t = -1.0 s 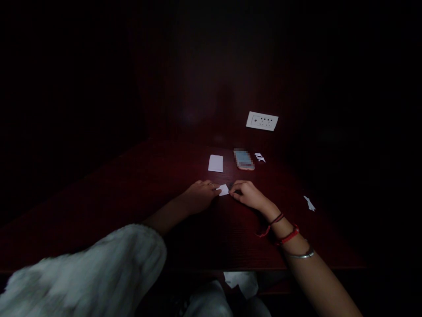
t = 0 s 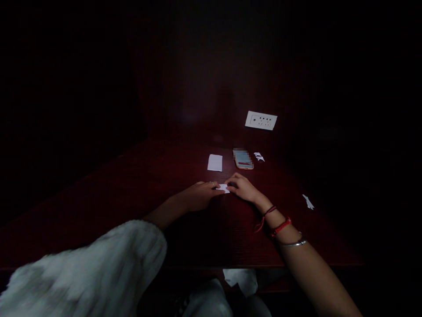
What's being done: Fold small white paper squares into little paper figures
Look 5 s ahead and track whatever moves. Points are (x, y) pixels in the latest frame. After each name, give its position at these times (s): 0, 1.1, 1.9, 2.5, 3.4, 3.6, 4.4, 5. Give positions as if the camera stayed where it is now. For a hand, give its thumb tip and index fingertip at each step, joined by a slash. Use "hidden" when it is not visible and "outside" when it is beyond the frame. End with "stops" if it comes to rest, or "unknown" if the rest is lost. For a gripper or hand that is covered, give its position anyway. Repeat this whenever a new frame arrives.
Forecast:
right hand: (229, 188)/(225, 184) (228, 190)/(224, 186) (230, 190)/(227, 190) (230, 193)/(228, 196) (231, 196)/(226, 198) (232, 199)/(227, 199) (235, 195)/(230, 195) (234, 193)/(224, 191)

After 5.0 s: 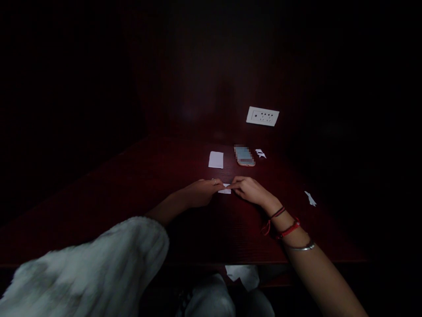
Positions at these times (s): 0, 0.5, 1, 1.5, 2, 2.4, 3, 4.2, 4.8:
small folded white paper: (226, 188) (225, 189) (225, 189) (228, 191) (228, 191) (228, 193) (226, 194) stops
right hand: (236, 190)/(226, 188) (237, 192)/(230, 192) (237, 191)/(228, 191) (235, 187)/(231, 184) (234, 190)/(232, 188) (234, 189)/(231, 190) (235, 193)/(230, 196) (239, 194)/(228, 195) (239, 192)/(231, 190)

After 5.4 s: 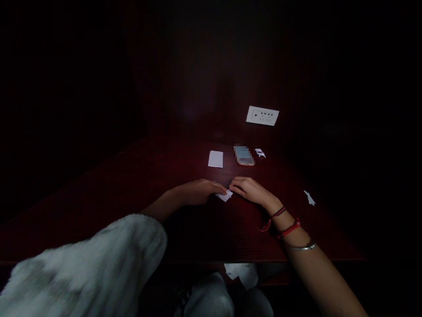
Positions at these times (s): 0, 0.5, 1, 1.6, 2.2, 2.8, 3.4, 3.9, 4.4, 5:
left hand: (208, 194)/(230, 195) (209, 194)/(228, 195) (209, 194)/(228, 196) (204, 192)/(226, 192) (204, 193)/(227, 193) (203, 193)/(228, 192) (205, 193)/(229, 192) (206, 193)/(229, 194) (211, 191)/(231, 185) (210, 193)/(228, 197)
right hand: (233, 189)/(230, 191) (230, 187)/(230, 189) (230, 187)/(229, 188) (232, 190)/(229, 191) (231, 189)/(229, 191) (230, 189)/(229, 190) (233, 189)/(229, 191) (235, 195)/(227, 194) (239, 189)/(228, 186) (241, 187)/(228, 185)

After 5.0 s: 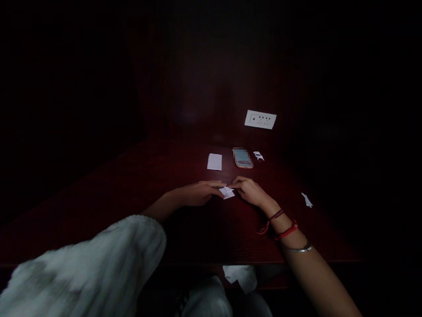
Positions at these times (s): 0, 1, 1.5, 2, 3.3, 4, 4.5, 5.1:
right hand: (239, 189)/(227, 187) (233, 193)/(229, 194) (233, 192)/(233, 194) (232, 192)/(233, 193) (241, 194)/(232, 195) (231, 194)/(230, 191) (231, 193)/(229, 195) (232, 196)/(229, 198)

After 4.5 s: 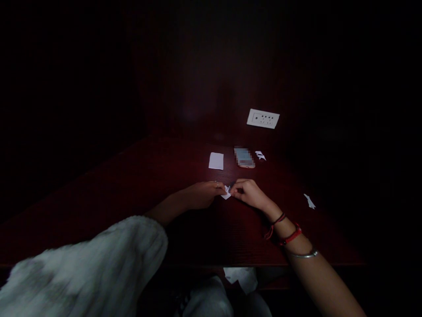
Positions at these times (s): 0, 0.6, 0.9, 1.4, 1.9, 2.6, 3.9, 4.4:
right hand: (234, 193)/(231, 195) (235, 197)/(232, 199) (234, 196)/(231, 199) (238, 196)/(228, 196) (239, 198)/(232, 198) (237, 199)/(229, 198) (233, 202)/(227, 195) (233, 202)/(228, 199)

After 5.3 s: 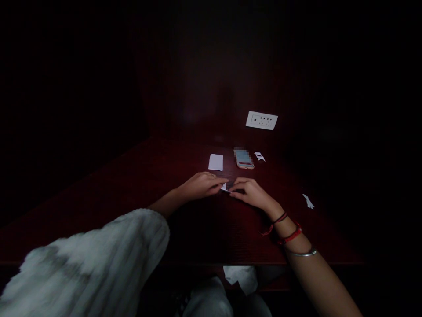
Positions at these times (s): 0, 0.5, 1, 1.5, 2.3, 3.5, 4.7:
left hand: (221, 187)/(229, 182) (223, 191)/(227, 180) (221, 195)/(228, 196) (218, 191)/(228, 192) (216, 193)/(230, 196) stops
right hand: (232, 195)/(229, 192) (232, 190)/(232, 185) (238, 186)/(234, 184) (233, 198)/(229, 195) (232, 192)/(230, 195) (232, 191)/(233, 192) (236, 195)/(229, 197)

